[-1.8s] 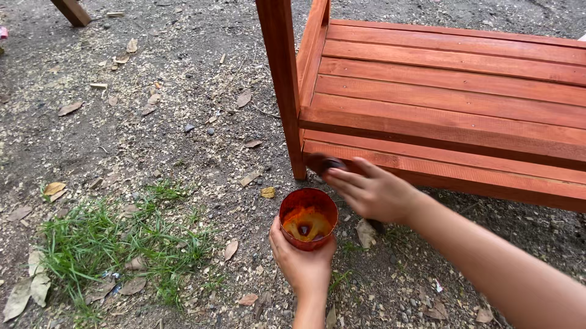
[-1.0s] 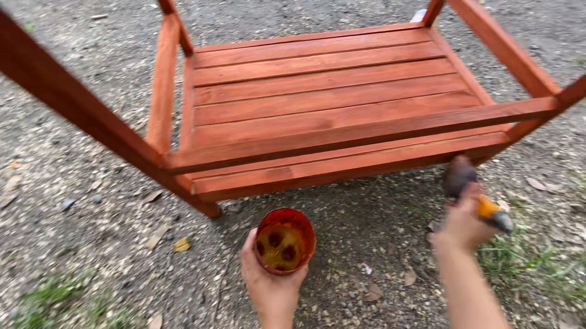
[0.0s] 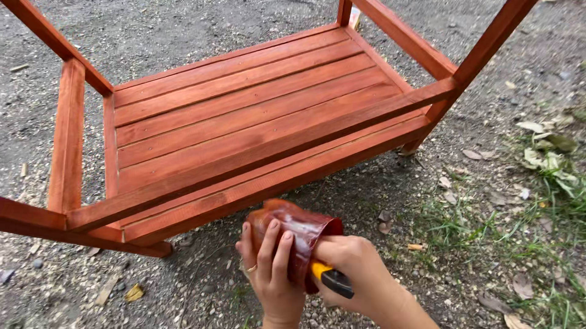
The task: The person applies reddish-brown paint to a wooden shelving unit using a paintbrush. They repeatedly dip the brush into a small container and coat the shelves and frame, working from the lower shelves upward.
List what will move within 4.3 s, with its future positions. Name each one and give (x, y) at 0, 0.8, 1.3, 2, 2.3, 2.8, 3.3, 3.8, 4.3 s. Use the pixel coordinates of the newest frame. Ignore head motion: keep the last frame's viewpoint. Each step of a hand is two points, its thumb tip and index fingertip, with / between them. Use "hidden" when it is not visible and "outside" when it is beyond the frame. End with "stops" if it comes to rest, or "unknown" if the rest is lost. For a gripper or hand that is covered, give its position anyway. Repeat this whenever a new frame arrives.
paint-stained plastic container: (295, 239) (281, 235) (250, 247) (281, 230) (268, 238) (179, 256) (203, 267) (222, 263) (208, 264)
paintbrush with orange and black handle: (320, 271) (357, 190) (428, 174) (373, 201) (423, 158) (279, 244) (268, 243) (278, 257) (226, 309)
left hand: (296, 250)/(287, 234) (305, 253)/(255, 225) (277, 260)/(239, 230) (306, 246)/(258, 212) (295, 252)/(252, 219) (220, 256)/(153, 251) (231, 275)/(169, 262) (237, 265)/(182, 250) (211, 271)/(183, 259)
right hand: (311, 277)/(312, 265) (356, 183)/(362, 181) (421, 165)/(422, 164) (370, 193)/(372, 190) (415, 152)/(419, 155) (278, 242)/(280, 232) (260, 240)/(265, 231) (270, 266)/(264, 245) (234, 313)/(208, 288)

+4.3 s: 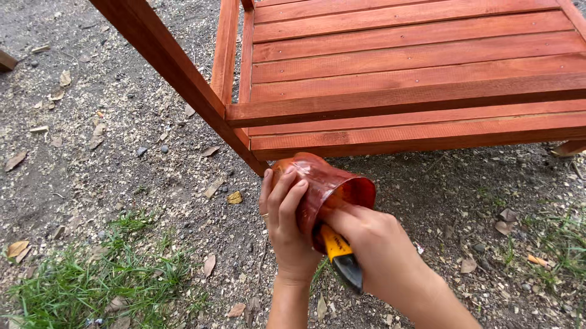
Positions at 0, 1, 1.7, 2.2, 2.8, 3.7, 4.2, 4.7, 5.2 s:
paint-stained plastic container: (322, 194) (310, 204) (274, 199) (265, 200) (273, 200) (221, 211) (262, 199) (267, 201) (285, 201)
paintbrush with orange and black handle: (333, 239) (402, 230) (391, 203) (391, 191) (585, 195) (275, 201) (389, 207) (430, 202) (386, 214)
left hand: (320, 202)/(304, 181) (327, 225)/(283, 193) (299, 215)/(253, 197) (294, 217)/(244, 199) (300, 217)/(252, 198) (259, 217)/(204, 208) (289, 213)/(235, 196) (291, 217)/(237, 196) (300, 211)/(252, 186)
right hand: (338, 246)/(321, 215) (397, 228)/(409, 204) (386, 207)/(398, 186) (383, 187)/(398, 175) (576, 192)/outside (271, 200)/(282, 178) (383, 205)/(384, 183) (419, 200)/(431, 186) (380, 223)/(385, 196)

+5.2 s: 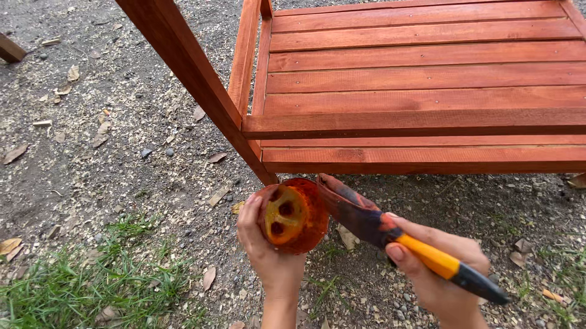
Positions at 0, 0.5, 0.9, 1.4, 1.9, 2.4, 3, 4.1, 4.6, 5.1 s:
paint-stained plastic container: (293, 216) (316, 213) (315, 215) (300, 218) (278, 217) (275, 214) (251, 218) (254, 213) (253, 216) (298, 205)
paintbrush with orange and black handle: (401, 239) (337, 229) (339, 241) (388, 201) (365, 192) (370, 205) (338, 217) (411, 199) (283, 179) outside
left hand: (308, 227)/(260, 199) (322, 223)/(295, 192) (318, 222)/(302, 197) (315, 239)/(268, 207) (297, 237)/(247, 207) (294, 233)/(243, 205) (279, 235)/(219, 217) (281, 230)/(223, 212) (282, 232)/(224, 214) (324, 226)/(269, 200)
right hand: (394, 248)/(400, 220) (328, 236)/(326, 213) (330, 246)/(324, 222) (381, 210)/(383, 187) (365, 197)/(361, 177) (391, 215)/(368, 204) (354, 226)/(332, 215) (424, 209)/(403, 191) (295, 193)/(282, 170) (562, 192)/(577, 183)

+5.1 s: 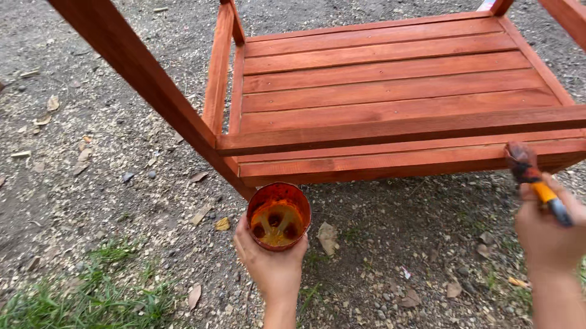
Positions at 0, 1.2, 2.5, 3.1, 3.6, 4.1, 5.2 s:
paint-stained plastic container: (278, 217) (236, 220) (334, 221) (352, 223) (362, 224) (359, 223) (314, 216)
paintbrush with orange and black handle: (537, 183) (337, 213) (422, 212) (413, 252) (391, 235) (398, 258) (436, 214)
left hand: (304, 235)/(250, 214) (269, 229)/(215, 220) (354, 244)/(305, 205) (368, 239)/(327, 203) (370, 232)/(352, 202) (367, 239)/(358, 221) (337, 237)/(291, 205)
right hand: (514, 186)/(526, 177) (337, 216)/(335, 199) (416, 212)/(431, 199) (410, 265)/(406, 232) (379, 244)/(381, 219) (382, 256)/(377, 236) (426, 212)/(441, 200)

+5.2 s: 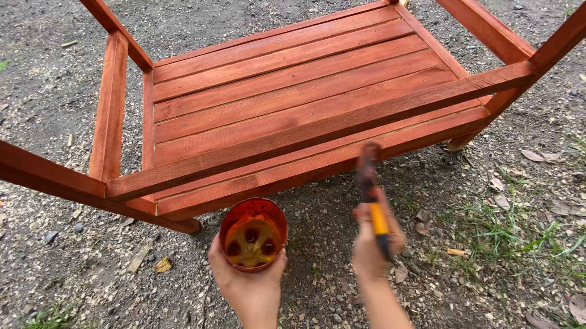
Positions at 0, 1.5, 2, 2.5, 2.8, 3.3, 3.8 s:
paint-stained plastic container: (254, 235) (244, 228) (232, 232) (213, 234) (201, 239) (243, 195) (374, 66)
paintbrush with orange and black handle: (374, 203) (329, 223) (478, 162) (394, 156) (441, 142) (406, 145) (501, 75)
left hand: (282, 250)/(227, 230) (285, 225)/(228, 208) (290, 221)/(237, 200) (271, 225)/(220, 207) (266, 227)/(217, 207) (288, 214)/(245, 182) (407, 127)/(330, 48)
right hand: (365, 204)/(376, 188) (329, 225)/(331, 213) (470, 162)/(479, 157) (396, 156)/(393, 159) (444, 136)/(435, 153) (401, 147)/(406, 144) (507, 93)/(499, 58)

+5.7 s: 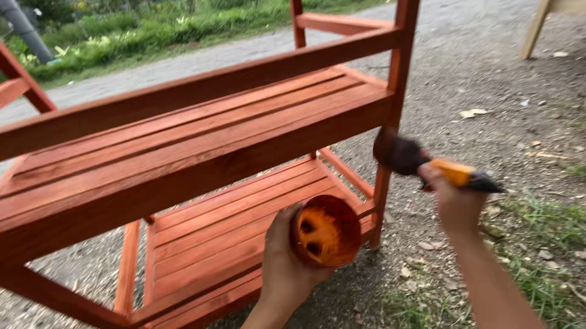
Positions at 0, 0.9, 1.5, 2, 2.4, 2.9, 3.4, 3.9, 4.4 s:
paint-stained plastic container: (325, 231) (350, 204) (355, 178) (358, 183) (341, 218) (328, 228) (313, 222) (289, 221) (224, 253)
paintbrush with orange and black handle: (432, 166) (373, 202) (389, 190) (391, 179) (443, 162) (405, 202) (442, 97) (351, 177) (316, 189)
left hand: (335, 267)/(300, 208) (354, 218)/(335, 167) (350, 176)/(354, 147) (363, 207)/(332, 160) (367, 238)/(327, 202) (356, 247)/(317, 216) (338, 236)/(299, 204) (312, 233)/(276, 198) (247, 271)/(213, 239)
right hand: (426, 172)/(427, 165) (355, 213)/(354, 200) (369, 197)/(364, 181) (387, 186)/(383, 185) (437, 161)/(437, 161) (401, 195)/(399, 197) (437, 101)/(438, 100) (353, 178)/(363, 170) (306, 196)/(317, 176)

